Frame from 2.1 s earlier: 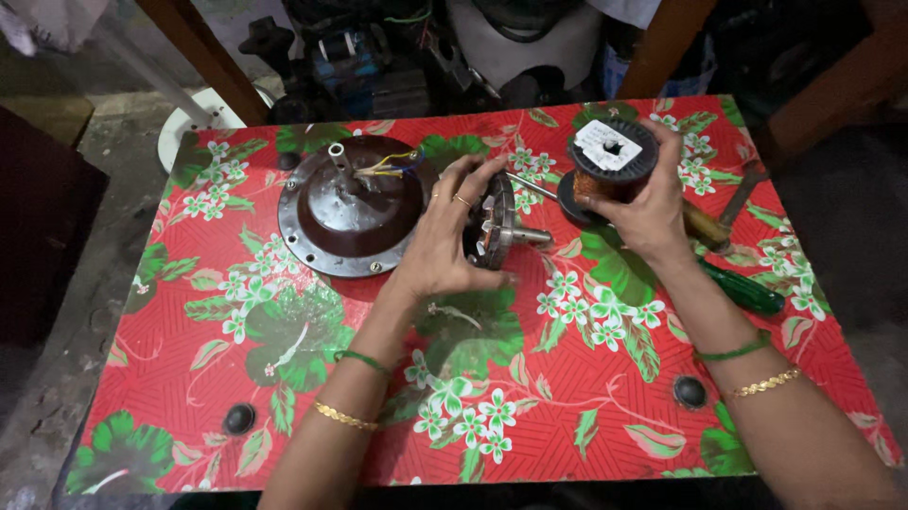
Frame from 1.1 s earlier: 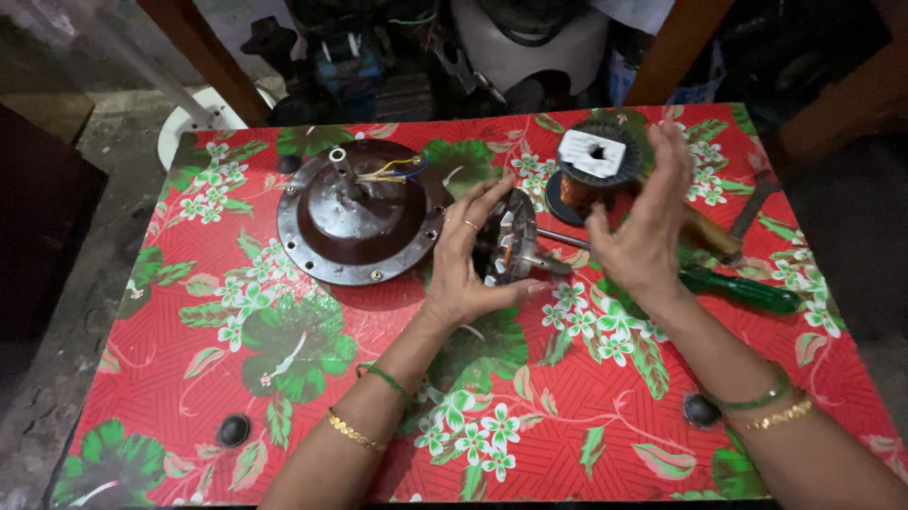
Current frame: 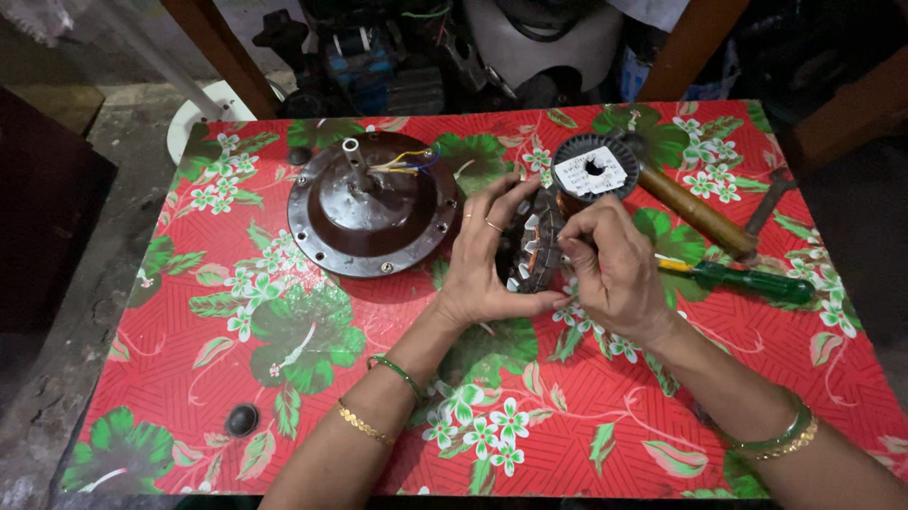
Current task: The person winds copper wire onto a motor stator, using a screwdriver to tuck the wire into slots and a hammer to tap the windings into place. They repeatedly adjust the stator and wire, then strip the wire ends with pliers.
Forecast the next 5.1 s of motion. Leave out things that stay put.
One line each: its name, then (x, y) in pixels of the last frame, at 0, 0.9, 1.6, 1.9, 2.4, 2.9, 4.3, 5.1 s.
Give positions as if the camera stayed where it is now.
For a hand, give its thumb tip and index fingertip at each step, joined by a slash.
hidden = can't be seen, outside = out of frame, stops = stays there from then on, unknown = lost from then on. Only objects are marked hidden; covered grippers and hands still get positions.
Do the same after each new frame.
right hand: (560, 241)/(572, 235) (552, 252)/(570, 247) (564, 262)/(580, 254) (573, 263)/(582, 256) (570, 265)/(574, 259) (587, 218)/(597, 217) (641, 243)/(634, 239) (580, 261)/(576, 256)

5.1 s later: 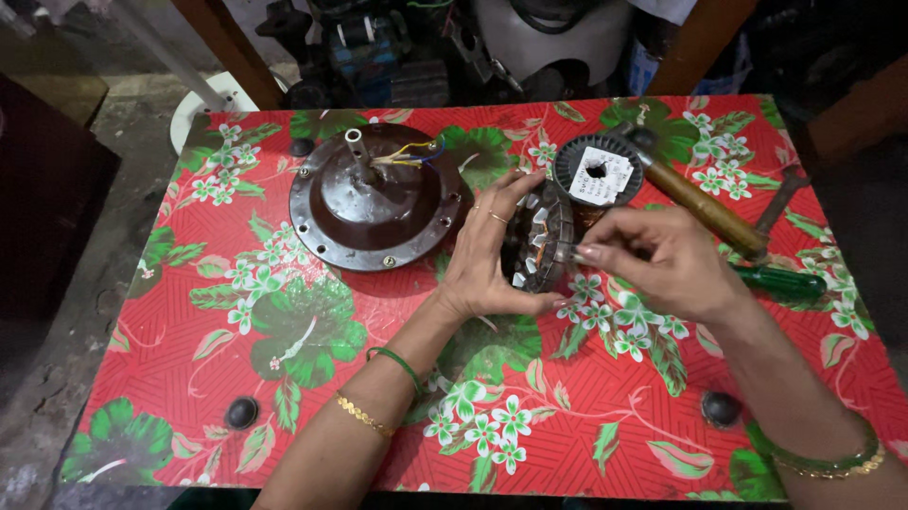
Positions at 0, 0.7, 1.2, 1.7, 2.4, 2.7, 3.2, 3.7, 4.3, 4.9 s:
motor stator with shaft: (541, 239) (548, 246) (547, 245) (548, 246) (545, 248) (547, 247) (545, 239) (521, 240) stops
left hand: (557, 303)/(534, 175) (559, 316)/(540, 179) (559, 314)/(544, 180) (561, 314)/(545, 179) (561, 316)/(546, 181) (561, 315)/(545, 180) (560, 313)/(544, 178) (541, 308)/(519, 176) stops
right hand: (586, 257)/(582, 252) (627, 190)/(630, 196) (657, 188)/(668, 171) (593, 251)/(587, 230) (586, 222)/(588, 220) (654, 167)/(660, 177) (596, 226)/(598, 187) (557, 256)/(550, 209) (558, 214)/(558, 205) (650, 191)/(640, 186)

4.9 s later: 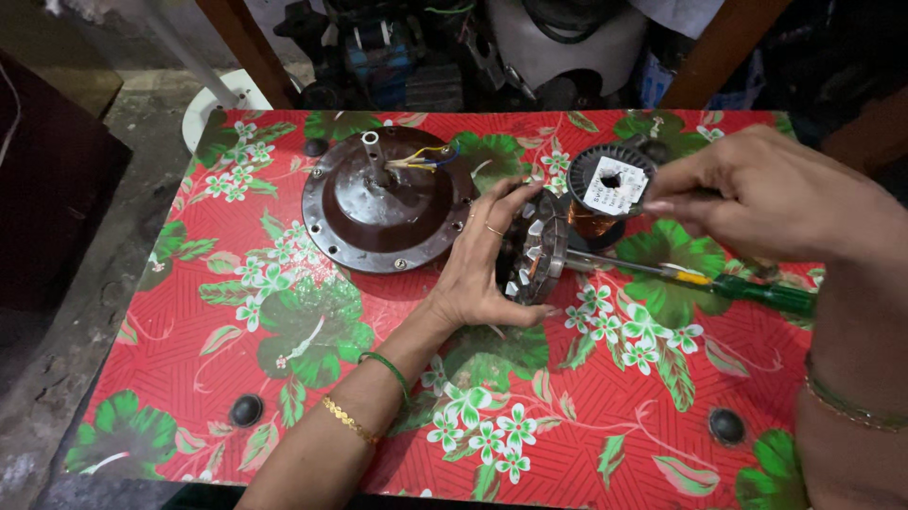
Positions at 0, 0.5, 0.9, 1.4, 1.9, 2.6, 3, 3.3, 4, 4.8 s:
left hand: (545, 313)/(536, 184) (545, 314)/(536, 184) (547, 314)/(533, 185) (547, 313)/(534, 184) (548, 315)/(534, 184) (548, 314)/(535, 185) (549, 315)/(535, 186) (550, 315)/(535, 185) (560, 327)/(547, 198) (556, 320)/(540, 189)
right hand: (666, 204)/(656, 198) (783, 146)/(773, 151) (613, 245)/(605, 178) (568, 272)/(585, 261) (607, 204)/(623, 211) (633, 214)/(632, 164) (574, 241)/(583, 233) (573, 241)/(568, 236) (587, 248)/(591, 254) (578, 250)/(577, 256)

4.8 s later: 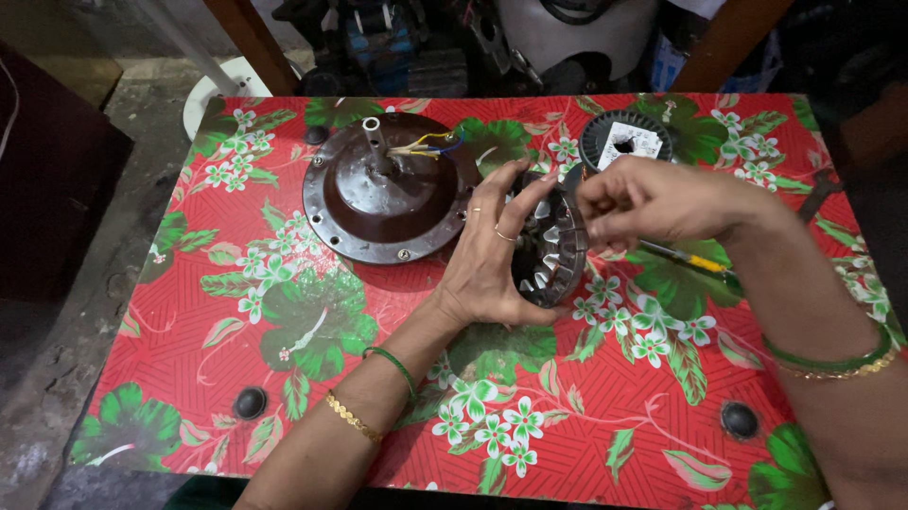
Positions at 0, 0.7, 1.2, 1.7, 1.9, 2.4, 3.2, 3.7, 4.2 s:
left hand: (563, 312)/(548, 176) (561, 310)/(548, 175) (561, 308)/(543, 172) (542, 306)/(548, 175) (543, 309)/(546, 174) stops
right hand: (587, 240)/(585, 246) (586, 242)/(576, 251) (583, 243)/(588, 236) (595, 234)/(594, 211) (582, 243)/(574, 224) (582, 246)/(574, 245) (607, 228)/(597, 248) (635, 216)/(615, 220) (690, 199)/(675, 222)

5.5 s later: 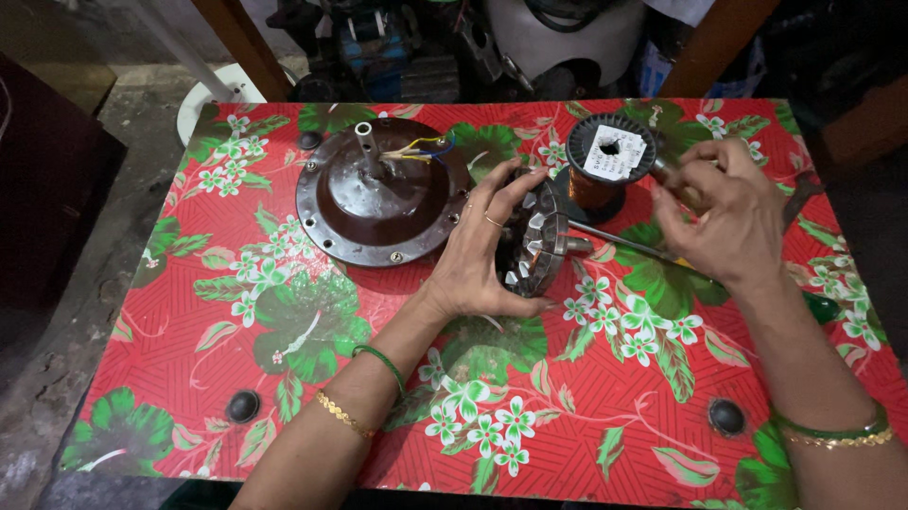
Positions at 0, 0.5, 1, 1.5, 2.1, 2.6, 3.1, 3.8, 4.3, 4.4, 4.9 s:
left hand: (546, 309)/(537, 173) (561, 317)/(520, 165) (552, 313)/(512, 204) (538, 262)/(516, 232) (538, 261)/(522, 237) (537, 250)/(522, 241) (520, 237)/(508, 232) (560, 310)/(556, 288) (520, 261)/(510, 218) (527, 286)/(516, 193) (553, 298)/(522, 173)
right hand: (660, 193)/(676, 187) (671, 179)/(712, 153) (552, 269)/(576, 210) (557, 270)/(566, 212) (558, 273)/(551, 225) (557, 272)/(550, 230) (557, 271)/(546, 226) (565, 278)/(560, 249) (527, 286)/(544, 229) (532, 281)/(539, 244) (554, 269)/(573, 231)

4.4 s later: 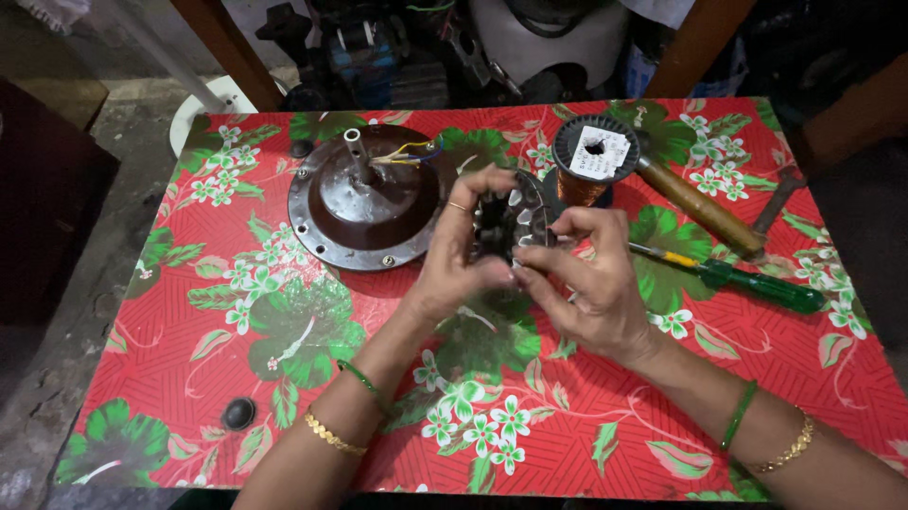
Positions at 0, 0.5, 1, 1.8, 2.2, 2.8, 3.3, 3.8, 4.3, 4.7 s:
left hand: (516, 283)/(504, 192) (544, 295)/(509, 173) (550, 306)/(501, 175) (547, 307)/(511, 176) (548, 308)/(508, 179) (535, 285)/(511, 245) (528, 246)/(517, 235) (515, 229)/(510, 240) (494, 209)/(499, 218) (523, 243)/(509, 232)
right hand: (522, 278)/(527, 242) (543, 266)/(560, 227) (557, 257)/(564, 246) (543, 267)/(560, 265) (526, 291)/(541, 281) (560, 235)/(546, 227) (542, 257)/(539, 232) (538, 259)/(540, 229) (538, 252)/(545, 235) (537, 254)/(537, 228)

